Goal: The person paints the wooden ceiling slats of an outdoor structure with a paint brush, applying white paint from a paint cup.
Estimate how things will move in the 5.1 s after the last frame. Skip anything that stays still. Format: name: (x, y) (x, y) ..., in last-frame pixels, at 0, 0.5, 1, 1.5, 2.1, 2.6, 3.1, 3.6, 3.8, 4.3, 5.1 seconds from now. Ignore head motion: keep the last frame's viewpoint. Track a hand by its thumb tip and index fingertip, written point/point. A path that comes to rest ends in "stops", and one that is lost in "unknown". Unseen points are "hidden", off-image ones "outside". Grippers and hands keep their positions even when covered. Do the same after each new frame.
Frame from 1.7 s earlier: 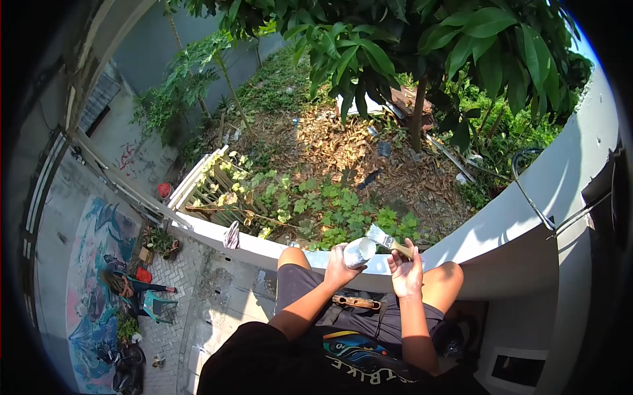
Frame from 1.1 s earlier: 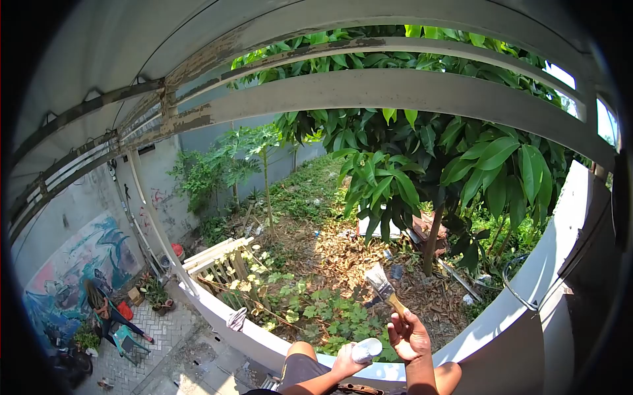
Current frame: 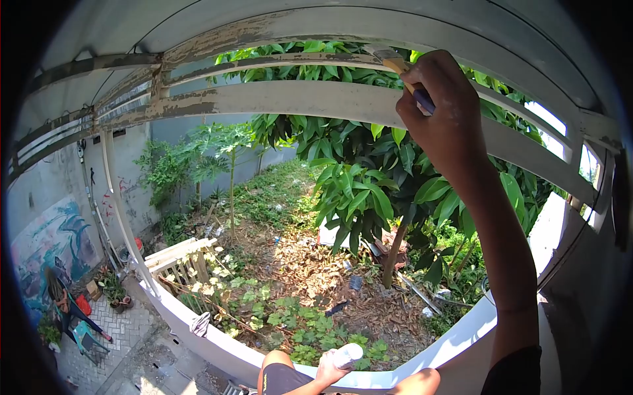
paint brush with purple-tipped handle: (404, 71) (383, 61) (379, 64) (407, 57) (369, 66) (372, 55) (401, 73) (381, 57) (372, 57) (367, 61) (370, 64)
right hand: (411, 93)/(412, 81) (386, 75)/(389, 63) (385, 81)/(388, 73) (417, 74)/(424, 65) (375, 80)/(373, 66) (379, 70)/(378, 59) (419, 88)/(424, 86) (396, 62)/(388, 61) (377, 60)/(374, 62) (362, 76)/(370, 71) (368, 76)/(374, 77)

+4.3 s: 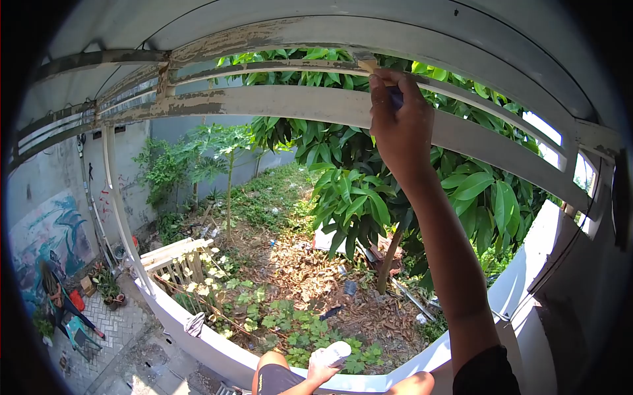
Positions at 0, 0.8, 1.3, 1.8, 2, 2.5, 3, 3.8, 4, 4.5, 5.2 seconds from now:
paint brush with purple-tipped handle: (374, 71) (377, 75) (385, 74) (377, 61) (371, 72) (370, 60) (366, 66) (358, 64) (361, 65) (354, 64) (316, 69)
right hand: (369, 85)/(376, 81) (375, 86)/(380, 87) (388, 81)/(389, 83) (380, 64)/(382, 68) (377, 79)/(375, 84) (374, 51)/(376, 60) (371, 62)/(372, 70) (362, 64)/(360, 72) (365, 64)/(368, 70) (353, 65)/(358, 68) (316, 87)/(324, 88)

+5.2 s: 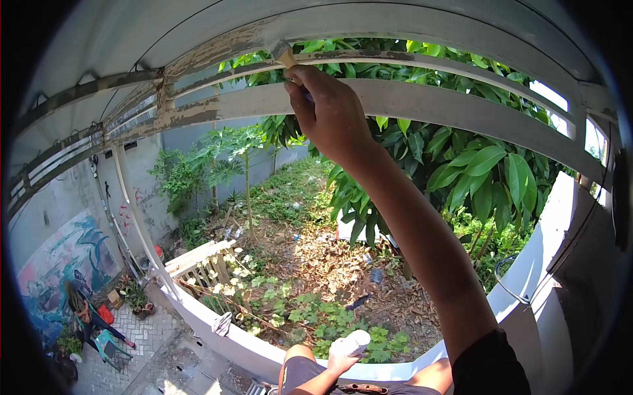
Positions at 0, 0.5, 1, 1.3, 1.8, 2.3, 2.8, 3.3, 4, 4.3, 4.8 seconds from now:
white paint cup: (355, 343) (355, 343) (354, 344) (350, 340) (350, 340) (363, 350) (364, 353) (369, 353) (366, 353) (368, 351) (363, 332)
paint brush with purple-tipped handle: (290, 64) (296, 51) (306, 52) (324, 204) (408, 337) (397, 343) (396, 352) (391, 357) (399, 357) (399, 353) (443, 317)
left hand: (365, 357)/(347, 342) (365, 357)/(348, 343) (363, 354)/(347, 343) (362, 352)/(346, 340) (364, 351)/(341, 338) (374, 361)/(357, 344) (375, 365)/(356, 346) (379, 366)/(359, 347) (375, 366)/(357, 347) (377, 363)/(359, 344) (372, 346)/(352, 320)
right hand: (292, 82)/(301, 81) (292, 73)/(300, 69) (297, 57)/(303, 55) (343, 235)/(340, 209) (419, 343)/(413, 343) (409, 346)/(406, 345) (413, 351)/(405, 357) (401, 355)/(399, 360) (406, 355)/(403, 356) (407, 351)/(405, 353) (458, 317)/(454, 312)

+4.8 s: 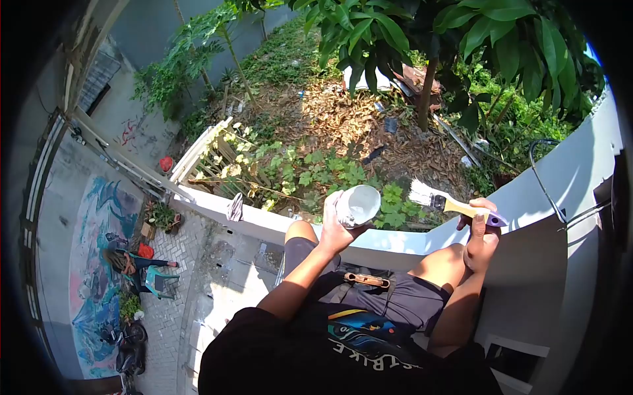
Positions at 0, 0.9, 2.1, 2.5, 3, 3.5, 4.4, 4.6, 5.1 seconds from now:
white paint cup: (357, 206) (381, 201) (389, 186) (384, 178) (366, 167) (315, 156) (329, 164) (329, 164) (335, 166)
paint brush with purple-tipped handle: (457, 206) (417, 195) (442, 189) (441, 180) (413, 166) (340, 103) hidden hidden hidden
left hand: (370, 226)/(341, 192) (385, 213)/(366, 178) (404, 214)/(379, 167) (397, 206)/(369, 161) (382, 197)/(343, 154) (341, 184)/(298, 148) (351, 194)/(314, 157) (352, 194)/(317, 157) (358, 196)/(325, 160)
right hand: (478, 212)/(473, 202) (413, 192)/(419, 189) (442, 186)/(440, 182) (439, 180)/(439, 175) (419, 167)/(421, 159) (350, 100)/(350, 86) unknown

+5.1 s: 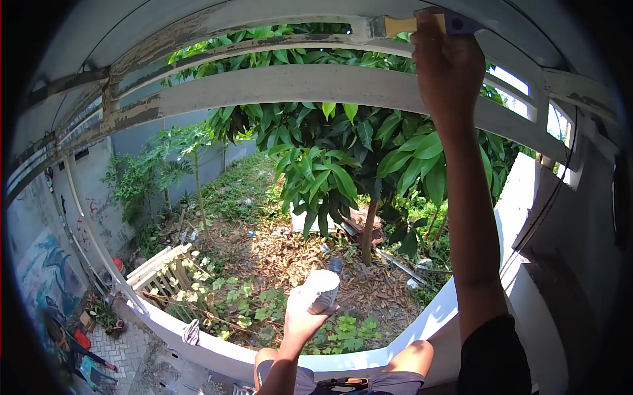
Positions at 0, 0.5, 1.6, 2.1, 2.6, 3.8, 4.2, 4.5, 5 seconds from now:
paint brush with purple-tipped handle: (407, 26) (318, 17) (227, 5) (418, 19) (183, 29) (293, 16) (341, 12) (290, 18) (332, 14)
right hand: (420, 22)/(418, 19) outside/(347, 3) (212, 20)/(223, 13) outside/(441, 11) (179, 45)/(192, 36) outside outside outside outside

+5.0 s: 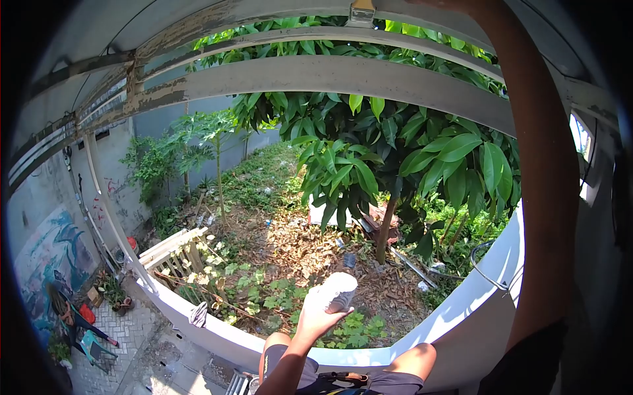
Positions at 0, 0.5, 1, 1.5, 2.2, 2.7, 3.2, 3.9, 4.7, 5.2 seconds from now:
white paint cup: (337, 292) (335, 293) (333, 293) (327, 291) (330, 293) (324, 289) (324, 290) (329, 292) (324, 290) (322, 290)
paint brush with purple-tipped handle: (362, 8) (380, 1) (358, 16) (288, 17) (461, 41) (200, 36) (361, 12) (284, 21) (222, 24) hidden
left hand: (354, 310)/(333, 288) (351, 309)/(329, 289) (350, 312)/(328, 287) (343, 308)/(324, 286) (345, 310)/(327, 287) (341, 307)/(321, 283) (340, 307)/(317, 287) (345, 308)/(323, 288) (341, 308)/(318, 286) (337, 308)/(313, 285)
right hand: outside outside outside/(381, 11) (288, 16)/(300, 16) (457, 27)/(460, 35) (213, 44)/(219, 33) outside/(376, 2) (284, 5)/(288, 6) (226, 13)/(236, 10) (202, 17)/(217, 13)

